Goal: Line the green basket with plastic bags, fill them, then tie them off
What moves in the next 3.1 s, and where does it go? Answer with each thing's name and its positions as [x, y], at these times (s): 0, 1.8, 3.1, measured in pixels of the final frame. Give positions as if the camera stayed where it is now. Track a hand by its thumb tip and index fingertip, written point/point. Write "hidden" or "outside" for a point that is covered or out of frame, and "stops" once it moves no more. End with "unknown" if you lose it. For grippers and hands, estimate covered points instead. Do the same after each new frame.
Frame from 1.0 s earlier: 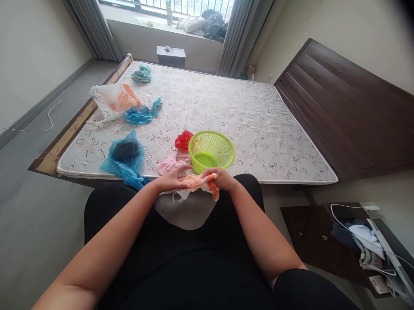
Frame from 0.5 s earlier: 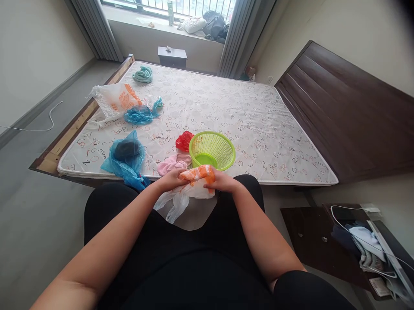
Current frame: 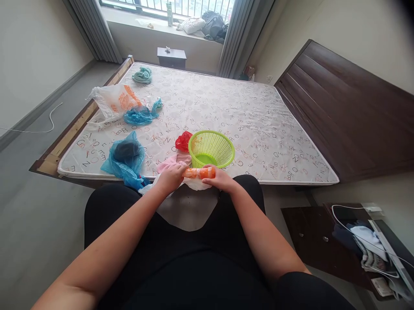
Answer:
white plastic bag with orange print: [197, 177] [219, 144] [198, 157]
green plastic basket: [211, 152] [211, 152] [197, 162]
left hand: [183, 176]/[190, 170] [175, 159]/[177, 158] [182, 170]/[175, 153]
right hand: [203, 179]/[202, 170] [221, 144]/[225, 139] [216, 161]/[217, 159]

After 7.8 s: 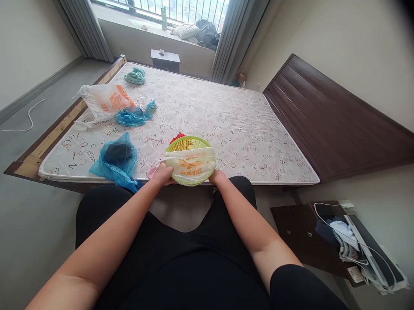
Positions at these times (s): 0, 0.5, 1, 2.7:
white plastic bag with orange print: [191, 164] [191, 168] [196, 171] [198, 173]
green plastic basket: [190, 161] [191, 163] [196, 168] [198, 173]

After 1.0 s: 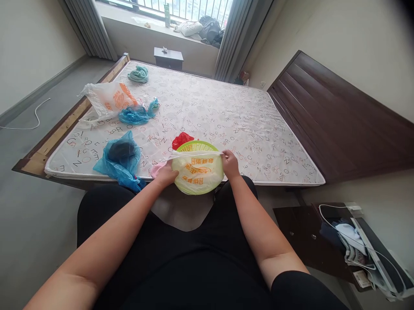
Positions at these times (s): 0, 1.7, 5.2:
white plastic bag with orange print: [197, 171] [200, 172] [206, 180]
green plastic basket: [197, 167] [200, 172] [206, 181]
left hand: [176, 172]/[174, 160] [178, 173]/[180, 160] [189, 187]/[192, 180]
right hand: [222, 154]/[220, 155] [216, 136]/[213, 141] [197, 196]/[196, 181]

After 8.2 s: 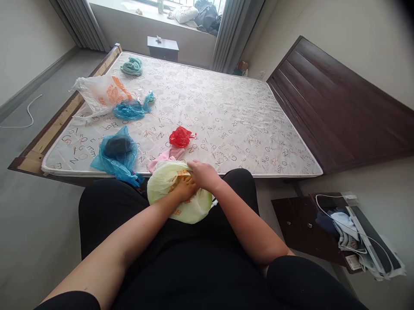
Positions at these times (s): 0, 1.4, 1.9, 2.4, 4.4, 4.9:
white plastic bag with orange print: [179, 191] [187, 188] [202, 156] [202, 154] hidden hidden
green plastic basket: [179, 192] [187, 190] [202, 157] [202, 156] hidden hidden
left hand: [198, 187]/[200, 184] [208, 203]/[204, 199] [196, 181]/[199, 173] [190, 171]/[195, 168] unknown
right hand: [189, 170]/[188, 170] [201, 166]/[202, 168] [222, 157]/[222, 156] [199, 171]/[196, 160] unknown

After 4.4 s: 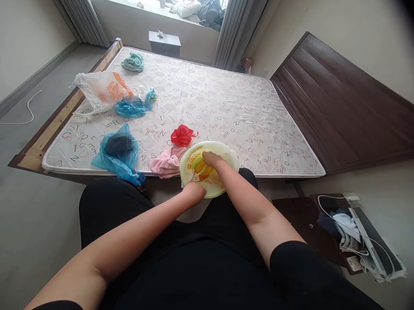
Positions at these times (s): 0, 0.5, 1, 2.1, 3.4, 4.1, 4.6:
white plastic bag with orange print: hidden hidden [207, 158] [209, 167] [199, 165] stops
green plastic basket: hidden hidden [207, 159] [211, 168] [199, 165] stops
pink cloth: [166, 163] [166, 163] [166, 163] [166, 163] [166, 163] [166, 163] [149, 151]

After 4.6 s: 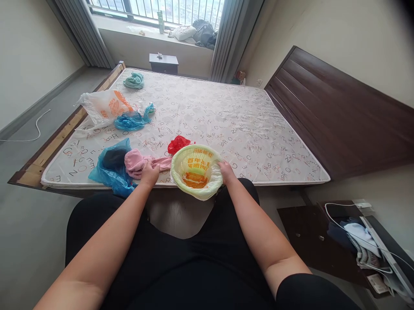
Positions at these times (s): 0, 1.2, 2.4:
white plastic bag with orange print: [197, 172] [192, 176] [189, 194]
green plastic basket: [197, 173] [192, 177] [189, 195]
left hand: [161, 164]/[160, 161] [171, 176]/[174, 159] [208, 209]/[207, 202]
right hand: [216, 162]/[215, 160] [211, 164]/[210, 161] [204, 172]/[203, 166]

